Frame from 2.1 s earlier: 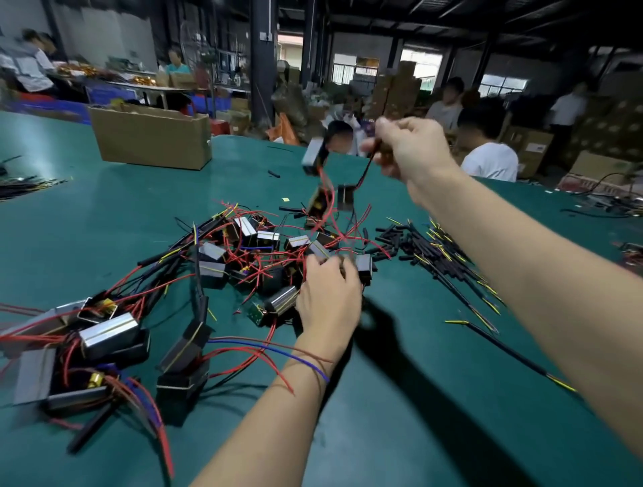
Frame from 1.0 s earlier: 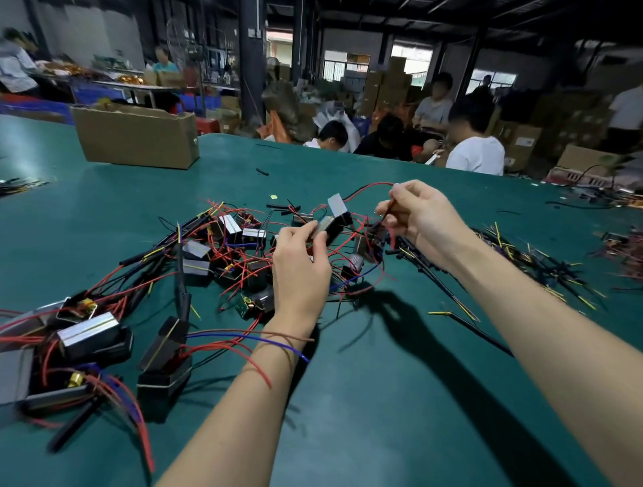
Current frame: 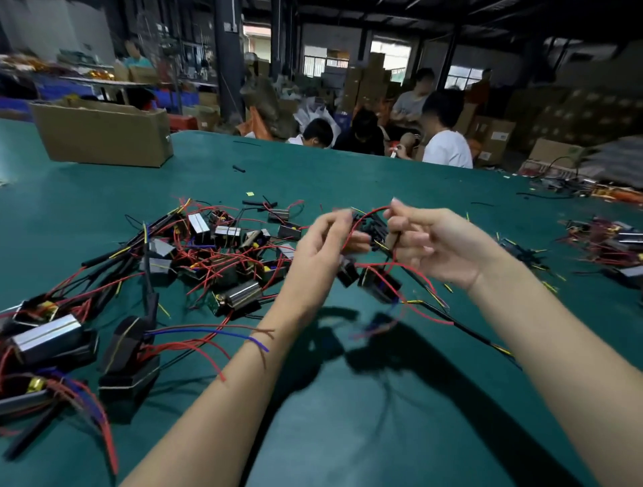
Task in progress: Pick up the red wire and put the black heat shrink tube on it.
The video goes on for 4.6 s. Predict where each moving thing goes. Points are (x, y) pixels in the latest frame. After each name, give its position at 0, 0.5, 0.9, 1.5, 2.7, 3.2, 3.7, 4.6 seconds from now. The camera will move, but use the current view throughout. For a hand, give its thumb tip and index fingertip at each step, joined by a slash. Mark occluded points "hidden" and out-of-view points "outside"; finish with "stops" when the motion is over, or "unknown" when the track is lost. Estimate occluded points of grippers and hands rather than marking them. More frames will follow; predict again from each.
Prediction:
black module with red, black and blue wires: (380, 284) (364, 337) (364, 344) (359, 338) (345, 323) (351, 326) (355, 332) (346, 329)
small black and silver module with red wires: (347, 271) (332, 254) stops
left hand: (352, 215)/(360, 217) (384, 302)/(379, 286) (385, 284)/(387, 267) (380, 270)/(384, 277) (349, 252)/(351, 253) (371, 264)/(374, 268) (384, 279)/(382, 278) (372, 281)/(378, 284)
right hand: (391, 203)/(392, 213) (399, 264)/(396, 272) (394, 258)/(390, 268) (380, 274)/(382, 273) (387, 279)/(388, 276) (391, 261)/(378, 255) (387, 267)/(391, 262) (392, 274)/(392, 261)

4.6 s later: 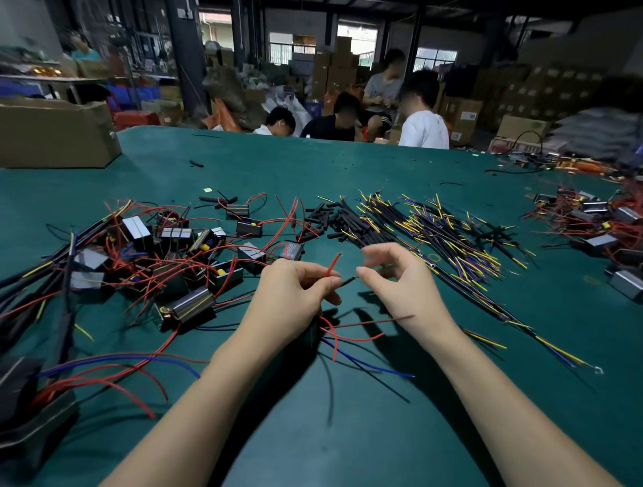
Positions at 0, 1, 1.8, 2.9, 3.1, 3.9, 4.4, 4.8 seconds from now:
black heat shrink tube: hidden hidden hidden (377, 222) (378, 226) (378, 232) (362, 246) (351, 260)
left hand: (336, 277)/(342, 280) (341, 279)/(348, 282) (331, 259)/(339, 261) (339, 263)/(339, 253) (338, 264)/(335, 267) (339, 266)/(338, 271) (346, 268)/(334, 257) (350, 280)/(336, 278)
right hand: (358, 267)/(357, 253) (346, 270)/(345, 266) (397, 217)/(392, 225) (368, 230)/(368, 216) (365, 229)/(371, 226) (368, 236)/(373, 232) (351, 251)/(351, 248) (336, 269)/(340, 276)

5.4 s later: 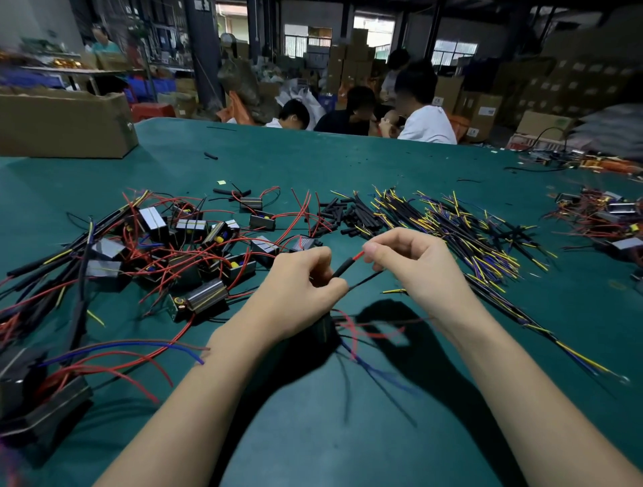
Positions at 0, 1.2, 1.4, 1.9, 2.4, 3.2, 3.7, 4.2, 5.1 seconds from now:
black heat shrink tube: (343, 267) (341, 255) (342, 255) (343, 255) (341, 253) (337, 258) (340, 260) (339, 259) (336, 255)
black heat shrink tube: hidden hidden hidden hidden (400, 219) (417, 222) (397, 235) (385, 245) (362, 266)
left hand: (338, 280)/(317, 285) (354, 263)/(357, 272) (354, 263)/(359, 272) (353, 262)/(358, 271) (354, 258)/(358, 274) (358, 265)/(356, 277) (362, 266)/(361, 277) (361, 266)/(363, 274) (355, 264)/(358, 273)
right hand: (362, 247)/(362, 252) (379, 222)/(384, 224) (373, 215)/(378, 217) (376, 219)/(375, 217) (390, 233)/(389, 226) (402, 228)/(406, 224) (384, 243)/(387, 241) (372, 253)/(374, 251) (364, 262)/(358, 257)

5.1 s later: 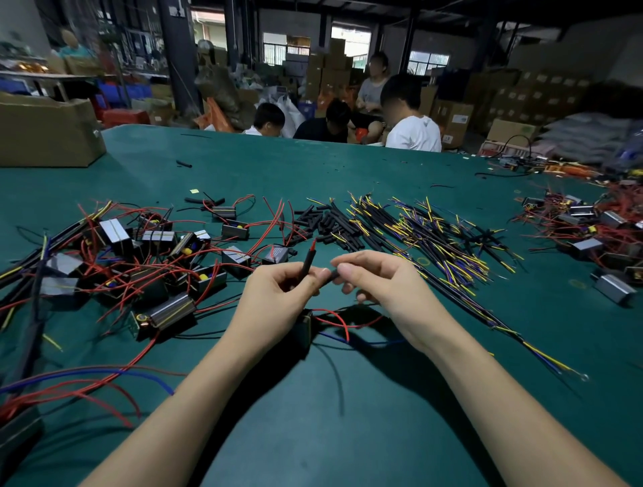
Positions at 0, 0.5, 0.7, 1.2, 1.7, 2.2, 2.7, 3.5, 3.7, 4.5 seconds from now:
black heat shrink tube: (306, 264) (301, 270) (306, 271) (302, 270) (307, 271) (305, 270) (304, 270) (281, 256) (309, 263) (280, 264)
black heat shrink tube: (333, 274) (328, 287) (327, 286) (322, 283) (323, 277) (322, 271) (322, 271) (323, 263) (323, 261) (292, 263)
black sleeved cable with yellow and blue wires: hidden hidden hidden hidden hidden hidden hidden (337, 288) (339, 277) (361, 285)
left hand: (326, 272)/(330, 281) (320, 285)/(317, 306) (332, 277)/(332, 268) (319, 280)/(323, 288) (319, 275)/(322, 283) (321, 270)/(327, 276) (321, 270)/(327, 276) (299, 246)/(314, 257) (329, 258)/(338, 272) (319, 261)/(320, 269)
right hand: (335, 270)/(329, 266) (341, 264)/(335, 274) (334, 266)/(332, 281) (347, 264)/(343, 273) (418, 257)/(416, 262) (422, 254)/(419, 256) (415, 232)/(413, 240) (389, 280)/(382, 283) (332, 281)/(334, 277) (336, 275)/(336, 281)

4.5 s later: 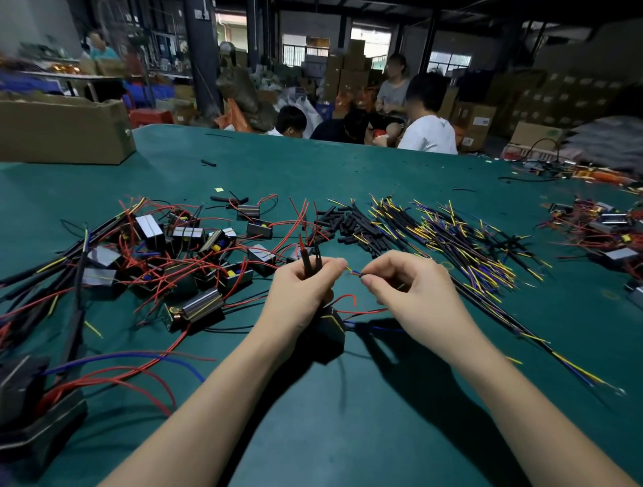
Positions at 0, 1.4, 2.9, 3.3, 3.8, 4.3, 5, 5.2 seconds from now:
black module with red, black and blue wires: (328, 332) (333, 335) (329, 334) (318, 339) (315, 340) (318, 347) stops
black heat shrink tube: (306, 262) (311, 268) (334, 277) (330, 277) (329, 282) (329, 287) (319, 281) (324, 282)
black sleeved cable with yellow and blue wires: (387, 286) (386, 288) (409, 284) (405, 285) (380, 282) (398, 288) (400, 289) (394, 285)
left hand: (345, 261)/(346, 269) (359, 272)/(358, 285) (371, 271)/(365, 280) (357, 271)/(356, 284) (352, 273)/(345, 287) (360, 286)/(358, 291) (351, 279)/(353, 288) (355, 282)/(355, 287)

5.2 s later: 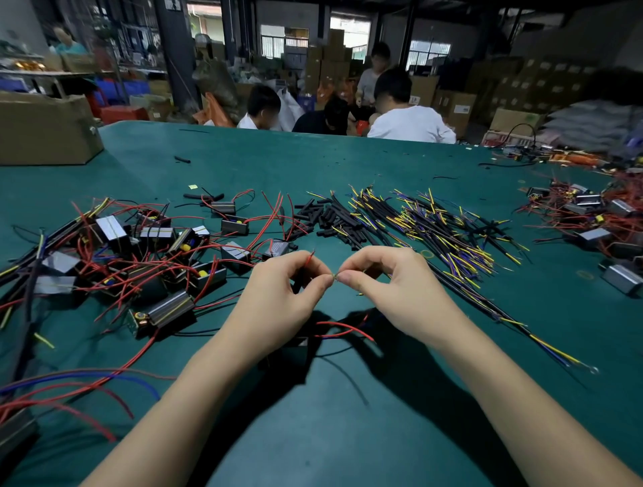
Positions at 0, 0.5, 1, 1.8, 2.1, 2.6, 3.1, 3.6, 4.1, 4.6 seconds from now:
black module with red, black and blue wires: (293, 347) (295, 343) (294, 347) (291, 355) (297, 353) (299, 352) (297, 350) (297, 359) (294, 359) (289, 366)
black sleeved cable with yellow and blue wires: (370, 278) (356, 286) (355, 291) (352, 299) (351, 296) (395, 329) (389, 327) (367, 291) (362, 291) (369, 292)
left hand: (331, 277)/(331, 282) (333, 282)/(334, 286) (335, 289)/(334, 297) (327, 293)/(320, 299) (330, 289)/(323, 295) (329, 283)/(329, 288) (328, 279)/(323, 294) (328, 290)/(324, 300) (330, 282)/(321, 287) (328, 287)/(319, 301)
right hand: (332, 273)/(338, 281) (341, 275)/(339, 287) (334, 285)/(334, 286) (327, 286)/(323, 287) (326, 281)/(331, 284) (333, 290)/(329, 290) (332, 283)/(327, 284) (335, 279)/(333, 283) (331, 279)/(333, 285) (335, 274)/(330, 276)

